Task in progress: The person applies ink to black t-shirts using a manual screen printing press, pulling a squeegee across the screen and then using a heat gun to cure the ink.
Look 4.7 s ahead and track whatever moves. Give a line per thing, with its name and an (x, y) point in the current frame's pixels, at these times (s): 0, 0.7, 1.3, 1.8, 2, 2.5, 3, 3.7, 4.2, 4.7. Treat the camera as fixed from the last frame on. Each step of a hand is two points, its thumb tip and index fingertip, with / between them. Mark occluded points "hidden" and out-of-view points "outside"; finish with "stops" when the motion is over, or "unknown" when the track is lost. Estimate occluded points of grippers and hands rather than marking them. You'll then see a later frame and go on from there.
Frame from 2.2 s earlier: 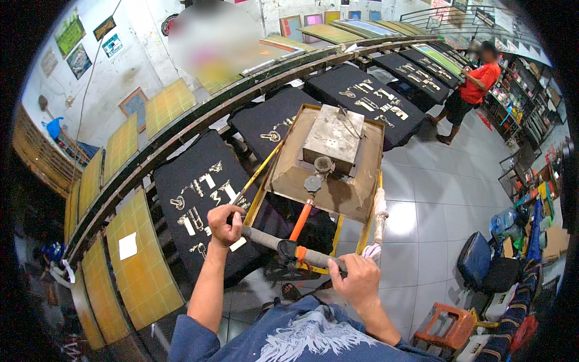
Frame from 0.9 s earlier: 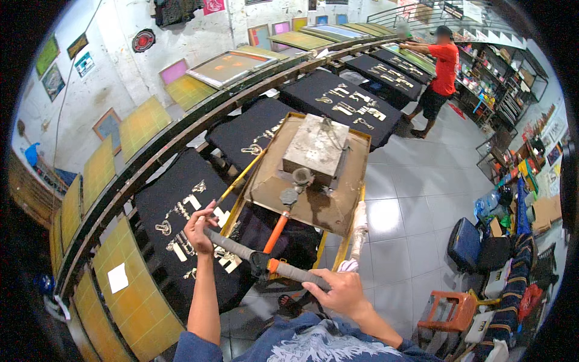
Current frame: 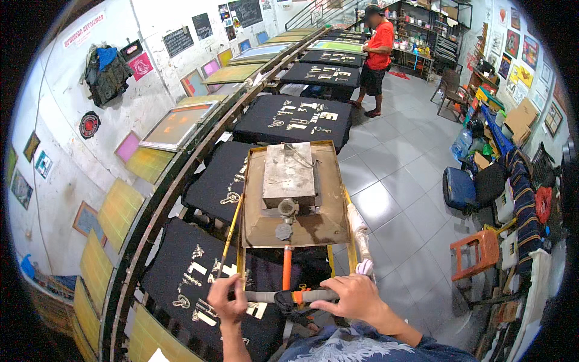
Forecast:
left hand: (235, 281)/(236, 277) (243, 275)/(242, 281) (244, 275)/(245, 278) (245, 275)/(244, 278) (245, 276)/(244, 279) (245, 276)/(244, 279) (248, 265)/(247, 269) (251, 263)/(248, 267) (253, 269)/(250, 272) (254, 268)/(251, 270)
right hand: (313, 304)/(329, 285) (317, 284)/(334, 278) (318, 282)/(336, 280) (321, 281)/(337, 277) (322, 280)/(337, 277) (321, 281)/(339, 279) (332, 266)/(344, 270) (331, 260)/(344, 263) (336, 261)/(345, 264) (339, 262)/(346, 265)

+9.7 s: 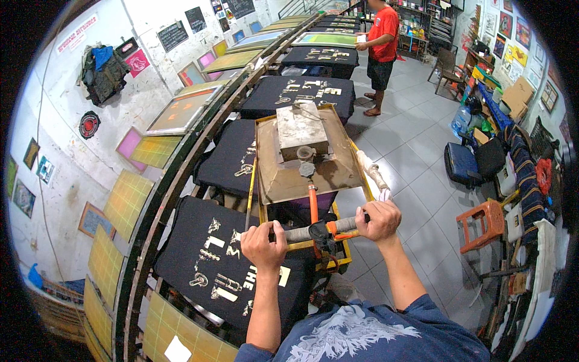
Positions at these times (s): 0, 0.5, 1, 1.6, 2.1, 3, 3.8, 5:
yellow-framed metal flash dryer with handlebar: (306, 158) (305, 160) (306, 177) (290, 280) (260, 290) (229, 243) (223, 248) (226, 244)
left hand: (275, 221)/(273, 227) (274, 220)/(272, 225) (283, 235)/(277, 245) (347, 343)/(339, 350) (306, 359)/outside (318, 286)/(306, 292) (274, 330)/(284, 335) (270, 343)/(271, 340)
right hand: (359, 209)/(366, 213) (357, 207)/(366, 213) (360, 210)/(374, 214) (380, 261)/(389, 257) (354, 276)/(363, 271) (312, 196)/(314, 195) (306, 234)/(318, 227) (307, 248)/(309, 246)

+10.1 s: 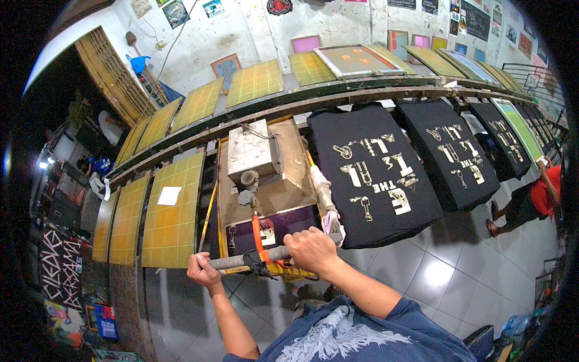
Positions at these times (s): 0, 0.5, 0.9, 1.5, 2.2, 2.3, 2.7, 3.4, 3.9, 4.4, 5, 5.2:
yellow-framed metal flash dryer with handlebar: (253, 182) (252, 182) (246, 185) (222, 200) (214, 211) (218, 210) (223, 215) (220, 203) (219, 196) (213, 197) stops
left hand: (199, 254)/(206, 255) (199, 254)/(206, 256) (206, 253)/(212, 258) (190, 255)/(191, 260) (181, 271)/(181, 280) (184, 271)/(184, 279) (201, 292)/(199, 301) (212, 284)/(212, 295) (203, 276)/(206, 286) (212, 276)/(214, 281) (229, 279)/(219, 269) (228, 277)/(217, 267)
right hand: (291, 245)/(294, 245) (293, 253)/(295, 245) (302, 253)/(302, 246) (274, 272)/(281, 273) (264, 283)/(272, 290) (276, 287)/(280, 286) (290, 283)/(295, 284) (281, 249)/(292, 247) (275, 238)/(284, 235) (281, 226)/(292, 229) (280, 221)/(289, 220) (284, 220)/(290, 218)

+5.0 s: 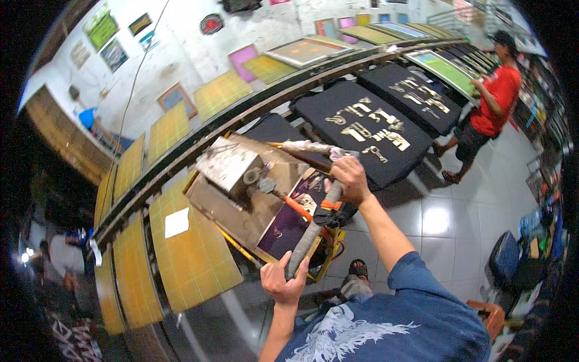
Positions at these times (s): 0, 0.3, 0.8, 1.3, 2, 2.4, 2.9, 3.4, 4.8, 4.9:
yellow-framed metal flash dryer with handlebar: (253, 184) (253, 184) (253, 184) (253, 185) (252, 185) (255, 184) (261, 180) (283, 166) (314, 131) (314, 131)
left hand: (304, 259)/(289, 254) (302, 257)/(286, 253) (301, 258)/(286, 253) (301, 257)/(287, 252) (303, 256)/(288, 253) (304, 258)/(290, 254) (279, 264)/(281, 275) (386, 217)/(380, 230) (404, 179)/(410, 189) (406, 178)/(411, 188)
right hand: (327, 180)/(336, 175) (329, 178)/(334, 174) (328, 179)/(333, 174) (330, 178)/(334, 174) (330, 178)/(335, 175) (331, 182)/(336, 178) (331, 184)/(332, 182) (370, 155)/(364, 144) (375, 129)/(372, 119) (375, 129)/(373, 119)

